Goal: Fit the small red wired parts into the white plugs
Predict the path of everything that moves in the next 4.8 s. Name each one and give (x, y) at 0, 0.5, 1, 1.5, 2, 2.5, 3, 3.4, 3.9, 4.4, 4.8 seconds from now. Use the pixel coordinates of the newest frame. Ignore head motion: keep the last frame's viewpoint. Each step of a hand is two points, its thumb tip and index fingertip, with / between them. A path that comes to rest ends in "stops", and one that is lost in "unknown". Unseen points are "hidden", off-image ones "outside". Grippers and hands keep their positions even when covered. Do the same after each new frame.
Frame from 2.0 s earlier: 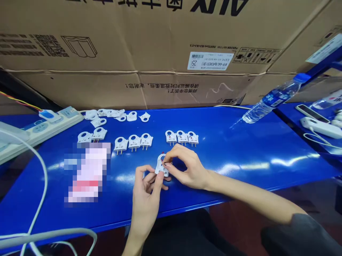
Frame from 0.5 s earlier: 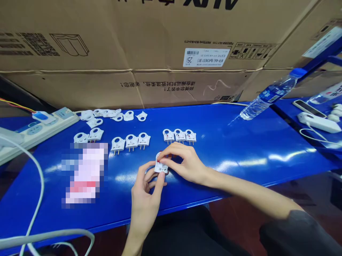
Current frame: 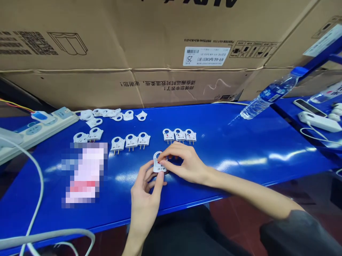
white plug with ring top: (159, 164) (161, 166) (161, 163) (153, 161) (156, 148) (157, 138) stops
white plug with ring top: (143, 139) (143, 139) (143, 139) (143, 139) (143, 139) (143, 139) (143, 139) (142, 141) (151, 161) stops
small red wired part: (159, 161) (156, 161) (153, 160) (151, 160) (154, 148) (155, 138) stops
small red wired part: hidden hidden hidden hidden hidden (165, 166) (165, 166) (165, 166) (164, 165) (163, 163) (162, 160)
left hand: (164, 171)/(155, 160) (166, 172)/(160, 160) (166, 171)/(156, 161) (154, 169)/(146, 162) (156, 170)/(147, 157) (159, 172)/(152, 162) (160, 172)/(152, 161) (153, 171)/(147, 163) (150, 168)/(146, 159) (149, 166)/(142, 155) (151, 166)/(143, 155)
right hand: (162, 161)/(159, 161) (161, 163)/(157, 163) (160, 163)/(158, 156) (161, 170)/(155, 156) (164, 155)/(159, 146) (162, 142)/(157, 134) (147, 149)/(144, 130) (144, 150)/(137, 130) (156, 177)/(149, 153) (164, 167)/(166, 163) (165, 160)/(165, 159)

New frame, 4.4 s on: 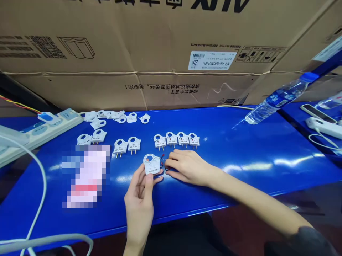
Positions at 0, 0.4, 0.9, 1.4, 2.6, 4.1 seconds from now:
white plug with ring top: (152, 164) (153, 164) (152, 163) (155, 163) (163, 166) (157, 164)
small red wired part: (166, 168) (165, 164) (166, 162) (165, 158) (163, 163) (155, 164)
left hand: (152, 171)/(144, 159) (154, 172)/(146, 159) (153, 172)/(146, 158) (157, 172)/(149, 159) (166, 177)/(156, 161) (160, 175)/(149, 159)
right hand: (167, 172)/(168, 168) (168, 165)/(168, 164) (170, 164)/(168, 162) (169, 160)/(165, 158) (164, 165)/(162, 165) (165, 166)/(158, 155)

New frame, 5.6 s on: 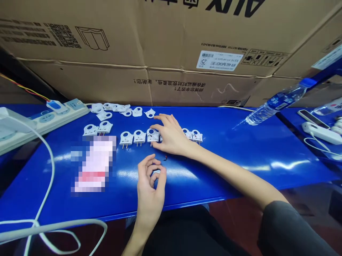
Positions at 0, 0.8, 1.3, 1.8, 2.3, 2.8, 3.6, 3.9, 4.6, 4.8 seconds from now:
white plug with ring top: (139, 137) (138, 137) (149, 140) (156, 159) (152, 157) (154, 158) (159, 159) (162, 158) (163, 159) (161, 157)
small red wired part: hidden hidden hidden hidden (164, 148) (168, 146) (167, 142) (163, 151) (162, 156) (159, 155)
left hand: (165, 166)/(154, 155) (162, 166)/(153, 156) (151, 163)/(146, 155) (154, 163)/(150, 156) (153, 163)/(148, 156) (156, 163)/(150, 156) (167, 165)/(154, 149) (168, 165)/(155, 149) (169, 165)/(155, 150) (166, 164)/(154, 150)
right hand: (152, 142)/(150, 129) (142, 145)/(134, 127) (152, 153)/(143, 127) (160, 173)/(151, 146) (170, 149)/(163, 147) (171, 145)/(168, 147) (171, 143)/(167, 141) (166, 151)/(165, 149) (164, 158)/(161, 156) (164, 160)/(158, 148)

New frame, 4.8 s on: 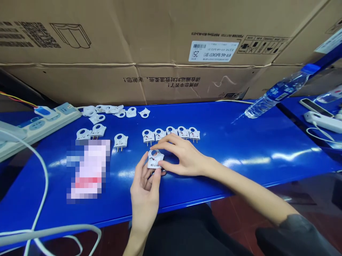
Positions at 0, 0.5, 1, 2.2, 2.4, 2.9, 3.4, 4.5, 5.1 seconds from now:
white plug with ring top: (155, 159) (154, 158) (151, 149) hidden hidden (135, 139) stops
white plug with ring top: (121, 141) (121, 141) (121, 141) (121, 141) (119, 142) (120, 148) (117, 149) (150, 158) (149, 159)
small red wired part: (153, 158) (151, 158) (147, 150) hidden hidden hidden hidden (133, 139) (133, 139)
left hand: (161, 166)/(148, 152) (154, 165)/(146, 152) (145, 167)/(133, 155) (143, 169)/(135, 164) (143, 169)/(135, 164) (142, 167)/(134, 164) (142, 168)/(134, 164) (151, 165)/(144, 157) (152, 165)/(143, 159)
right hand: (159, 163)/(151, 150) (158, 170)/(149, 149) (155, 159)/(145, 139) (118, 150)/(110, 129) (118, 151)/(108, 132) (127, 153)/(114, 129) (122, 157)/(106, 138) (163, 164)/(149, 142) (164, 155)/(162, 155)

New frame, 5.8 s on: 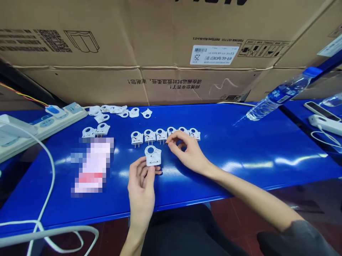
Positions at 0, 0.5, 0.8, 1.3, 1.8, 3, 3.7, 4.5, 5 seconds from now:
white plug with ring top: (153, 156) (158, 157) (159, 157) (160, 157) (160, 157) (134, 143) (122, 141) stops
small red wired part: (167, 143) (159, 155) (158, 155) (159, 156) (158, 156) (132, 143) (120, 140) stops
left hand: (153, 164)/(147, 157) (161, 165)/(154, 158) (163, 165)/(155, 158) (163, 166)/(155, 157) (163, 166)/(155, 157) (138, 169)/(132, 168) (139, 169)/(134, 168) (159, 171)/(157, 151) (159, 173)/(157, 153)
right hand: (170, 144)/(167, 145) (161, 156)/(159, 157) (162, 155)/(155, 156) (164, 156)/(161, 157) (163, 157)/(162, 154) (138, 151)/(128, 132) (137, 148)/(125, 133) (171, 171)/(171, 150) (173, 169)/(171, 150)

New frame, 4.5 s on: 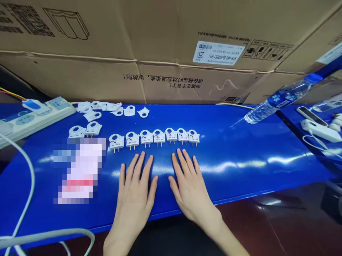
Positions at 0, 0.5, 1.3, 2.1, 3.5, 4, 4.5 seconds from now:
left hand: (156, 177)/(155, 155) (157, 178)/(155, 156) (122, 173)/(141, 152) (160, 177)/(159, 157) stops
right hand: (170, 176)/(170, 153) (172, 174)/(170, 153) (211, 157)/(189, 145) (174, 172)/(172, 155) (193, 134)/(192, 136) (193, 132)/(193, 137) (193, 130)/(191, 134)

